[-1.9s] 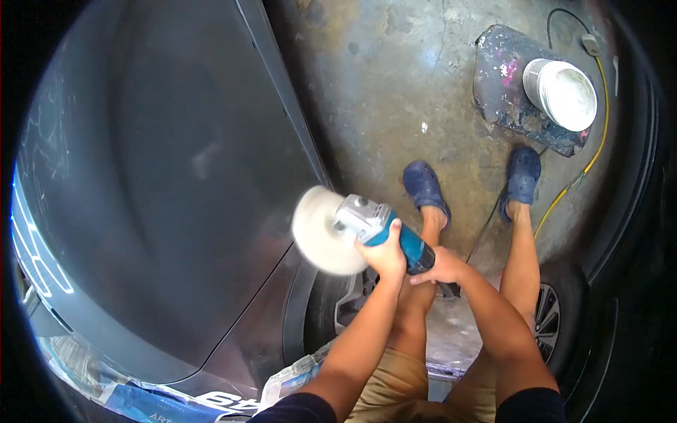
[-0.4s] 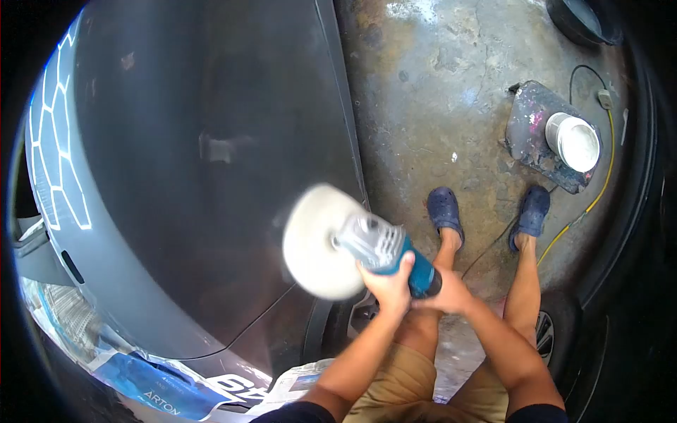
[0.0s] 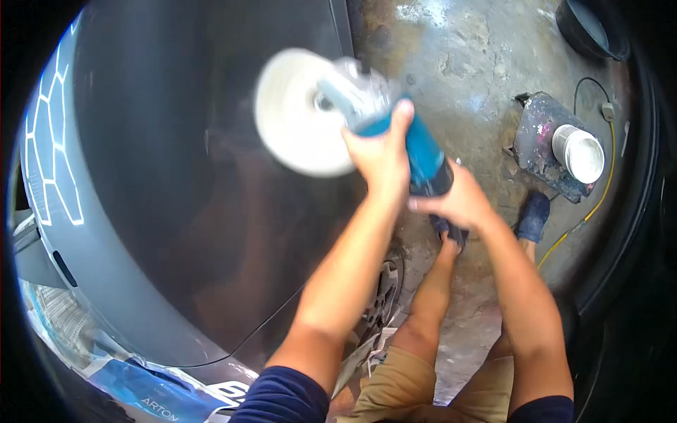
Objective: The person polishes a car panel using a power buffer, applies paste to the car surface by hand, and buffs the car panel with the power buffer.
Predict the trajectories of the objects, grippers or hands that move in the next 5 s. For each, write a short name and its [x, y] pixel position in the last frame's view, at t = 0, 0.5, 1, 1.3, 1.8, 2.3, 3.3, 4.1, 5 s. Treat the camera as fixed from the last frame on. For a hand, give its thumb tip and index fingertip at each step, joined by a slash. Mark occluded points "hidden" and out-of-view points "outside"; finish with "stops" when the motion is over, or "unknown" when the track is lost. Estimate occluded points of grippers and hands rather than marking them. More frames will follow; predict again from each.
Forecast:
teal power buffer with white wool pad: [358, 111] [344, 180] [349, 278] [364, 109] [393, 203] [330, 343] [300, 285] [317, 253] [54, 332]
left hand: [407, 105]/[367, 105] [397, 187]/[348, 178] [401, 295]/[369, 268] [410, 118]/[363, 113] [429, 207]/[385, 205] [389, 353]/[351, 317] [381, 308]/[321, 268] [387, 268]/[346, 244] unknown
right hand: [410, 207]/[428, 172] [399, 268]/[417, 227] [411, 319]/[425, 280] [395, 206]/[412, 177] [421, 270]/[425, 256] [405, 348]/[406, 316] [396, 307]/[397, 263] [421, 279]/[421, 229] unknown

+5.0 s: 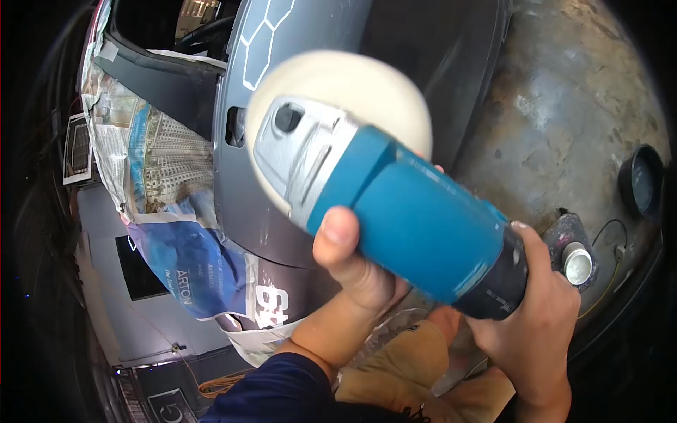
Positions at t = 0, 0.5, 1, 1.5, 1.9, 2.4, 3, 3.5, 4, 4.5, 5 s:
teal power buffer with white wool pad: [365, 180] [348, 179] [347, 209] [331, 223] [328, 232] [341, 215] [399, 177] [502, 268] [517, 270] [513, 254] [545, 221]
left hand: [300, 217]/[387, 147] [275, 215]/[373, 142] [296, 258]/[369, 178] [282, 289]/[347, 185] [284, 280]/[341, 188] [267, 261]/[348, 160] [418, 227]/[437, 154] [503, 307]/[492, 271] [510, 302]/[510, 269] [519, 298]/[512, 269] [519, 292]/[513, 263]
right hand: [470, 295]/[517, 227] [468, 286]/[502, 212] [470, 303]/[495, 236] [476, 296]/[486, 228] [482, 280]/[481, 214] [493, 278]/[493, 207] [481, 280]/[520, 225] [571, 289]/[585, 277] [570, 288]/[578, 277] [481, 226]/[498, 187] [276, 189]/[260, 142]

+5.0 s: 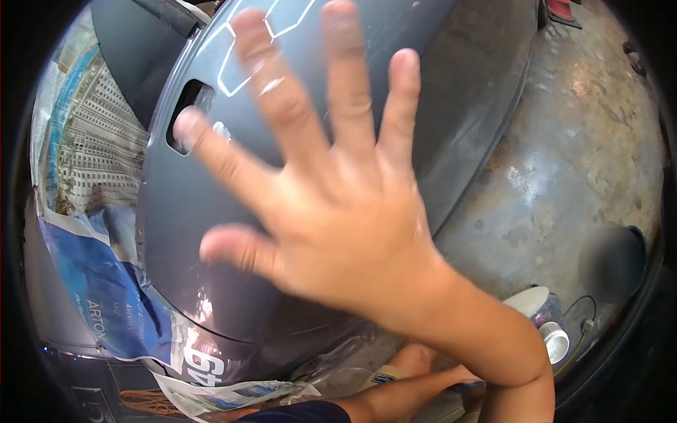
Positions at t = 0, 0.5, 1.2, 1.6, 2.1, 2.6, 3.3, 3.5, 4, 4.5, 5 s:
teal power buffer with white wool pad: [529, 302] [494, 336] [484, 329] [482, 334] [483, 333] [504, 315] [501, 313] [499, 326] [501, 328] [493, 323] [498, 321]
left hand: [493, 373]/[487, 343] [489, 372]/[488, 341] [480, 364]/[482, 339] [475, 365]/[477, 336] [479, 365]/[479, 337] [483, 370]/[480, 344] [486, 362]/[484, 334] [500, 356]/[492, 332] [500, 365]/[493, 333] [485, 356]/[483, 337] [487, 355]/[486, 341]
right hand: [226, 244]/[217, 153] [539, 309]/[556, 297] [542, 365]/[559, 362] [550, 359]/[570, 350] [547, 370]/[556, 368] [486, 147]/[492, 121] [484, 214]/[483, 196] [555, 314]/[565, 303] [554, 360]/[561, 349] [469, 192]/[471, 167] [470, 208]/[467, 193]

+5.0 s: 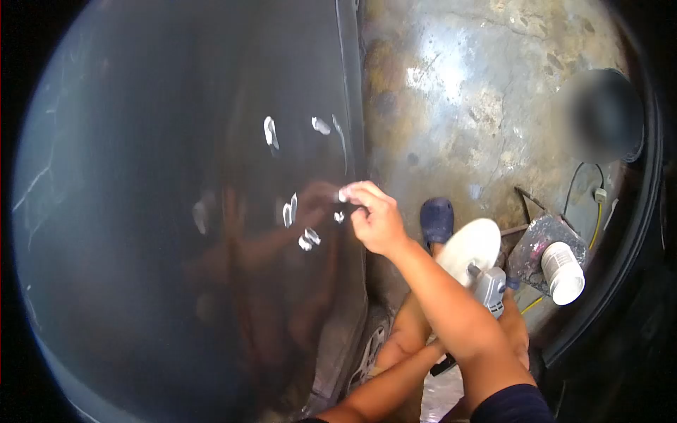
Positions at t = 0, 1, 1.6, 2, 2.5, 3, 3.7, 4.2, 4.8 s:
teal power buffer with white wool pad: [484, 281] [458, 254] [459, 246] [457, 242] [462, 229] [490, 226] [503, 259] [500, 274] [500, 275]
left hand: [484, 329]/[479, 310] [496, 284]/[491, 270] [500, 279]/[493, 265] [506, 278]/[484, 248] [509, 279]/[485, 241] [508, 293]/[486, 260] [510, 321]/[492, 291] [512, 320]/[494, 293] [510, 311]/[492, 287]
right hand: [366, 209]/[349, 195] outside outside [355, 52]/[331, 34] outside [292, 101]/[282, 47] [346, 172]/[334, 116] [368, 223]/[351, 181] [365, 226]/[354, 181]

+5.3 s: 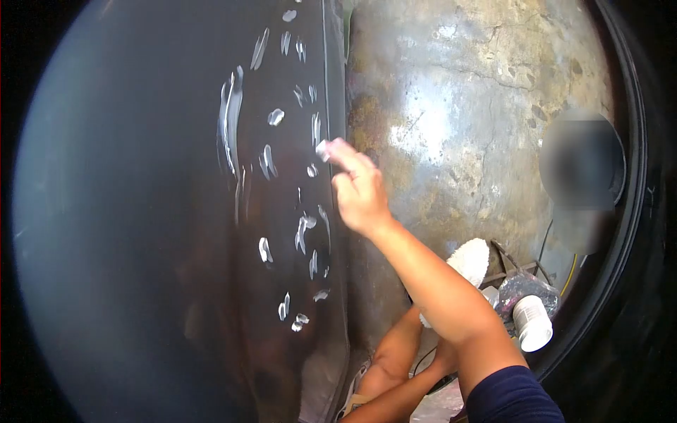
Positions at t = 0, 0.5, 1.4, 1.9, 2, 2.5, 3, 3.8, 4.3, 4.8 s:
teal power buffer with white wool pad: [471, 266] [439, 284] [471, 281] [462, 333] [462, 362] [454, 418] [441, 414] [419, 392] [388, 356] [365, 357]
left hand: [474, 342]/[471, 329] [480, 321]/[462, 299] [482, 337]/[463, 307] [469, 375]/[457, 332] [461, 406]/[460, 357] outside/[465, 416] outside/[441, 414] outside/[422, 400] [423, 395]/[386, 374] [413, 373]/[367, 368]
right hand: [340, 174]/[323, 154] [331, 1]/[318, 11] [235, 302]/[177, 191] [499, 264]/[516, 240] [490, 300]/[475, 309] [507, 375]/[479, 379] [460, 395]/[465, 383] [438, 397]/[421, 392] [391, 421]/[407, 388] [400, 410]/[398, 380]

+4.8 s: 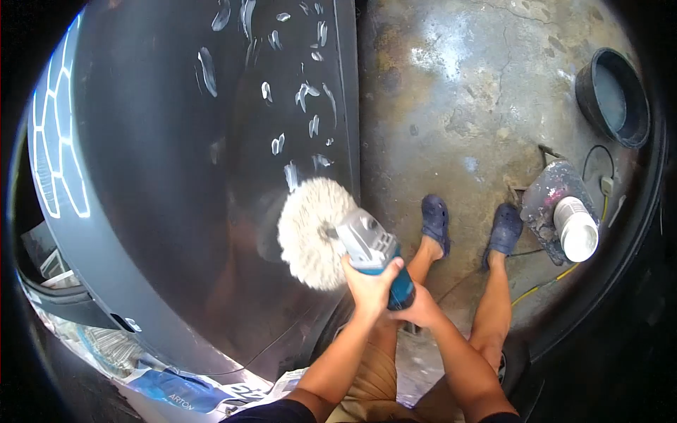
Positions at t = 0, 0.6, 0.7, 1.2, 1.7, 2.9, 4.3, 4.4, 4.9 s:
teal power buffer with white wool pad: [358, 239] [324, 201] [328, 185] [318, 211] [308, 243] [315, 163] [319, 249] [318, 265] [279, 238]
left hand: [400, 260]/[357, 249] [372, 224]/[332, 212] [375, 209]/[335, 199] [370, 235]/[332, 212] [366, 259]/[331, 229] [375, 171]/[340, 154] [373, 263]/[347, 238] [373, 280]/[341, 247] [345, 257]/[309, 228]
right hand: [388, 316]/[393, 281] [361, 280]/[372, 243] [358, 273]/[371, 237] [376, 269]/[388, 229] [384, 273]/[386, 233] [396, 227]/[399, 186] [396, 277]/[396, 243] [397, 282]/[395, 251] [368, 268]/[367, 225]

